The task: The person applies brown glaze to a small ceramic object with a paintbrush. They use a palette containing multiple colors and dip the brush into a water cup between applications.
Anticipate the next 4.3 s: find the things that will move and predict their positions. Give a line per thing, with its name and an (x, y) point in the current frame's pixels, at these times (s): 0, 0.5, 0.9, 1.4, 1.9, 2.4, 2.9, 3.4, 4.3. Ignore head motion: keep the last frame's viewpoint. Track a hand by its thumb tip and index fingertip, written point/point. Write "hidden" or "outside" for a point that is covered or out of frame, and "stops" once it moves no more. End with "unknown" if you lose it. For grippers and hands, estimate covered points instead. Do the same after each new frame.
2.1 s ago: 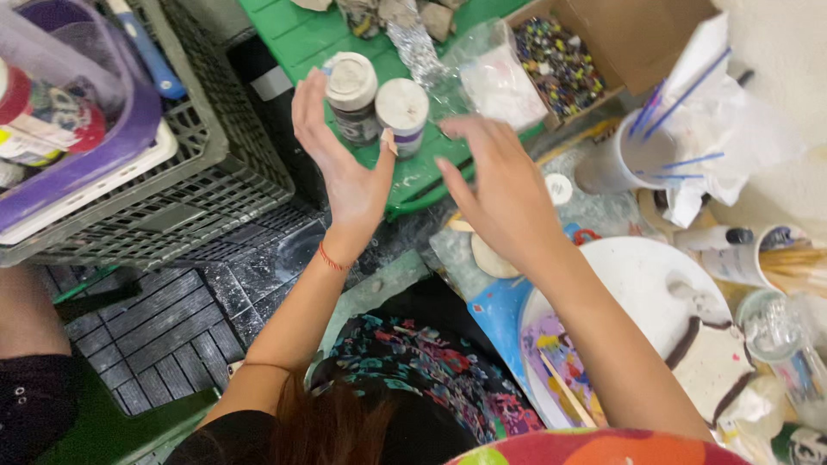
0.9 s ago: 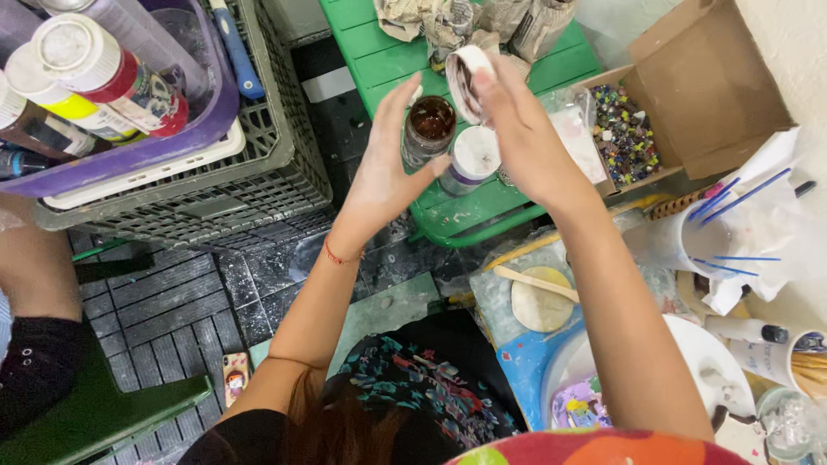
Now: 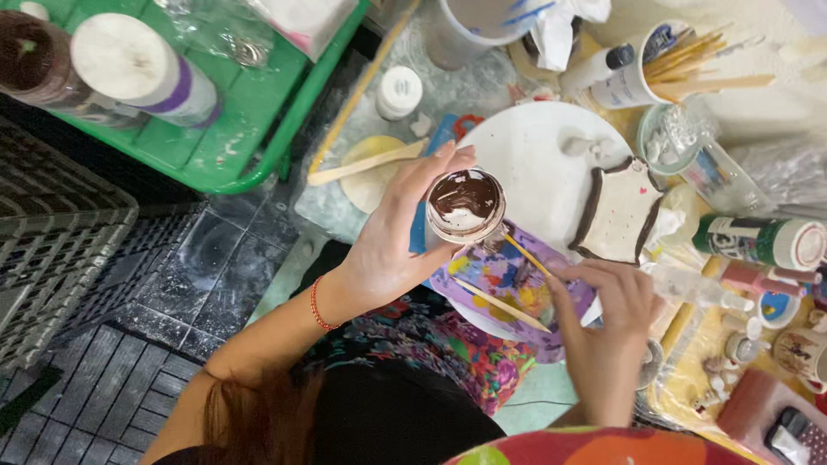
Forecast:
white paint jar lid: (465, 205) (503, 221) (518, 261) (526, 278) (533, 282) (533, 281) (534, 284) (534, 280) (512, 259)
yellow paintbrush: (532, 261) (559, 287) (612, 360) (576, 349) (577, 342) (571, 343) (578, 340) (593, 332) (595, 344)
left hand: (467, 246)/(448, 145) (488, 254)/(499, 168) (486, 294)/(529, 214) (490, 305)/(544, 244) (499, 304)/(554, 256) (497, 303)/(549, 253) (496, 308)/(553, 255) (500, 304)/(553, 245) (480, 300)/(520, 217)
right hand: (549, 283)/(563, 273) (570, 301)/(582, 297) (624, 369)/(632, 370) (590, 364)/(591, 354) (590, 354)/(593, 349) (582, 355)/(575, 345) (588, 351)/(601, 348) (625, 352)/(615, 347) (630, 352)/(614, 360)

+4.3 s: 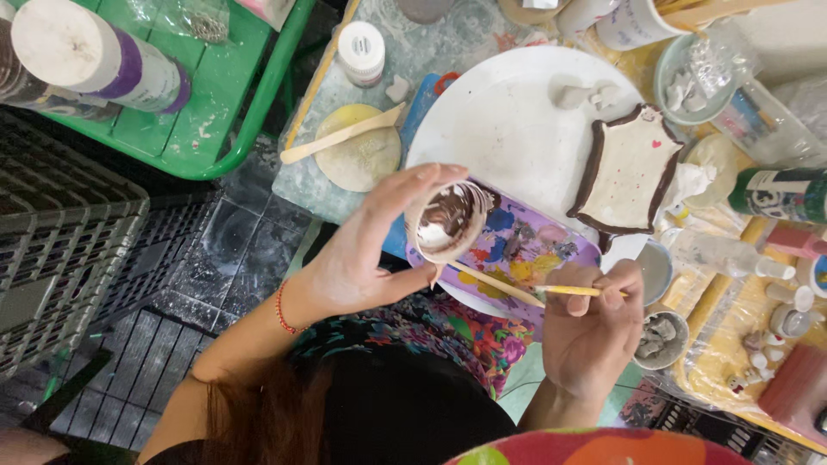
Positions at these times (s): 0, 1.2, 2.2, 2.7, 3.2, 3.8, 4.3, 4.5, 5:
white paint jar lid: (448, 221) (475, 258) (480, 264) (481, 263) (483, 267) (435, 216) (431, 182) stops
yellow paintbrush: (578, 291) (559, 307) (561, 307) (567, 316) (540, 301) (571, 288) (508, 253) (506, 257) (509, 247)
left hand: (437, 269)/(435, 172) (458, 293)/(481, 216) (470, 299)/(481, 227) (466, 301)/(481, 222) (468, 304)/(486, 225) (439, 271)/(412, 164) (442, 233)/(415, 133) stops
right hand: (616, 294)/(601, 304) (579, 320)/(604, 324) (584, 323)/(607, 326) (588, 329)/(610, 328) (558, 313)/(590, 315) (596, 291)/(597, 296) (510, 262)/(520, 259) (503, 265)/(517, 266) (510, 254)/(522, 254)

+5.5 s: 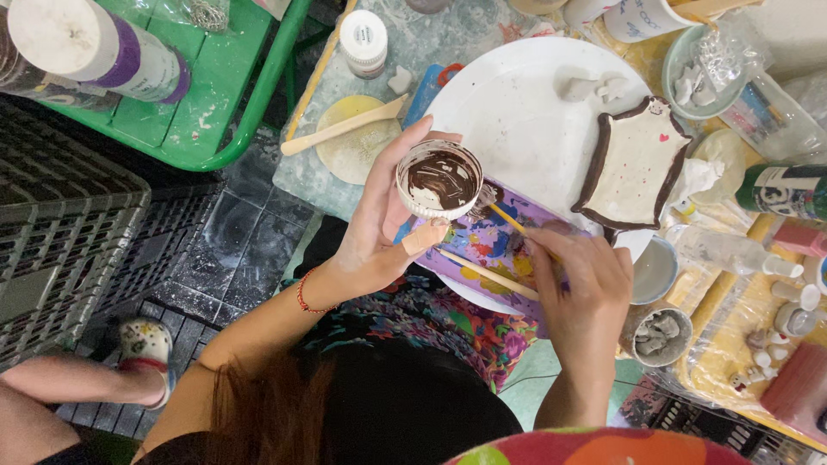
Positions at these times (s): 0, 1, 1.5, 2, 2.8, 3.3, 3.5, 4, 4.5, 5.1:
white paint jar lid: (439, 180) (437, 180) (436, 179) (210, 149) outside outside outside outside outside hidden
yellow paintbrush: (522, 230) (525, 223) (519, 231) (528, 230) hidden hidden hidden hidden (408, 254) (553, 285)
left hand: (450, 233)/(424, 130) (449, 233)/(420, 130) (448, 231)/(420, 127) (275, 188)/(161, 116) outside (56, 140)/outside (70, 160)/outside (65, 178)/outside (342, 247)/(298, 185) (469, 311)/(486, 249)
right hand: (532, 245)/(537, 235) (540, 246)/(538, 224) (536, 253)/(534, 237) (555, 255)/(551, 242) (419, 164)/(406, 131) outside (10, 168)/outside outside (420, 248)/(395, 209) (571, 298)/(579, 293)

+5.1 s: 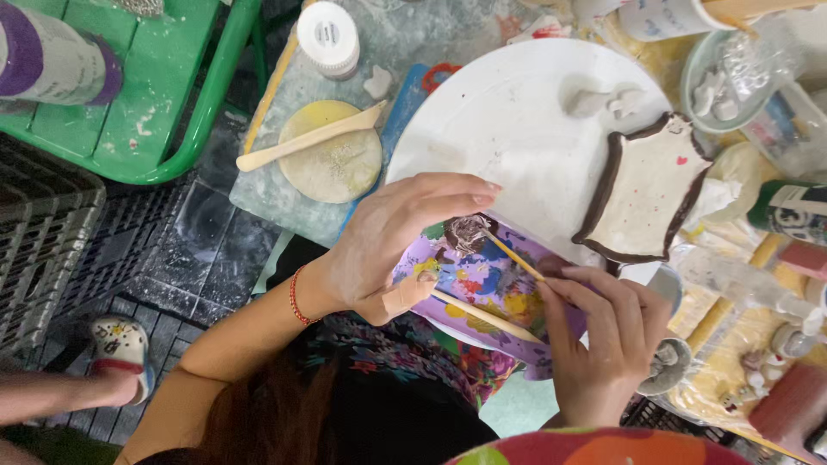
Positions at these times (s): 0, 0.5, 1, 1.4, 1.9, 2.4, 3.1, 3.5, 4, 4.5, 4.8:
yellow paintbrush: (531, 270) (495, 298) (498, 295) (509, 294) (507, 298) (506, 300) (502, 297) (507, 291) stops
left hand: (437, 276)/(471, 205) (416, 306)/(467, 227) (404, 336)/(465, 253) (401, 369)/(467, 266) (400, 365)/(460, 267) (413, 287)/(463, 235) (505, 224)/(526, 204) (485, 227)/(516, 206) (486, 233)/(508, 210) stops
right hand: (547, 287)/(559, 282) (513, 319)/(524, 316) (508, 309)/(518, 302) (529, 312)/(538, 305) (524, 318)/(531, 305) (524, 310)/(535, 313) (517, 315)/(529, 309) (522, 310)/(535, 305) (513, 312)/(521, 301) (517, 311)/(522, 300) (522, 315)/(528, 304)

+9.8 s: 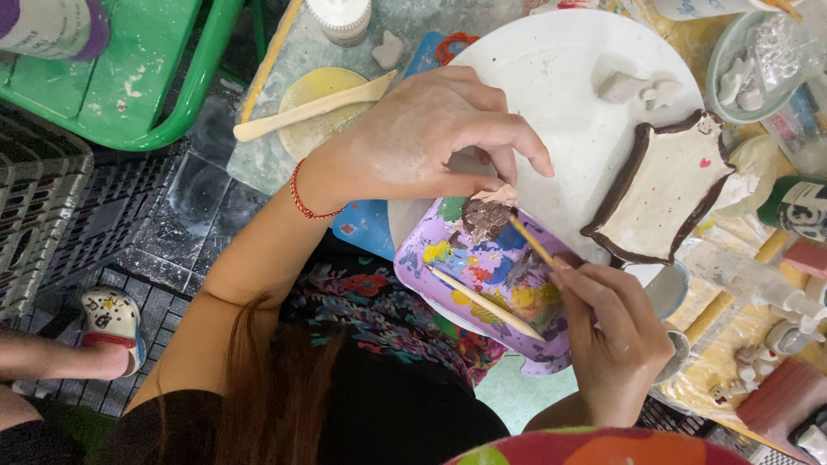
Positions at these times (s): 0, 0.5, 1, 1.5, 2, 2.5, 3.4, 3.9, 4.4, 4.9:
yellow paintbrush: (545, 257) (540, 254) (541, 253) (531, 251) (526, 256) (527, 258) (548, 253) (542, 257) (534, 251) (531, 249)
right hand: (560, 275)/(572, 266) (555, 273)/(568, 264) (555, 271)/(566, 263) (549, 271)/(558, 262) (544, 275)/(553, 264) (549, 282)/(554, 269) (565, 274)/(575, 265) (560, 279)/(569, 271) (549, 273)/(556, 260) (552, 275)/(557, 261)

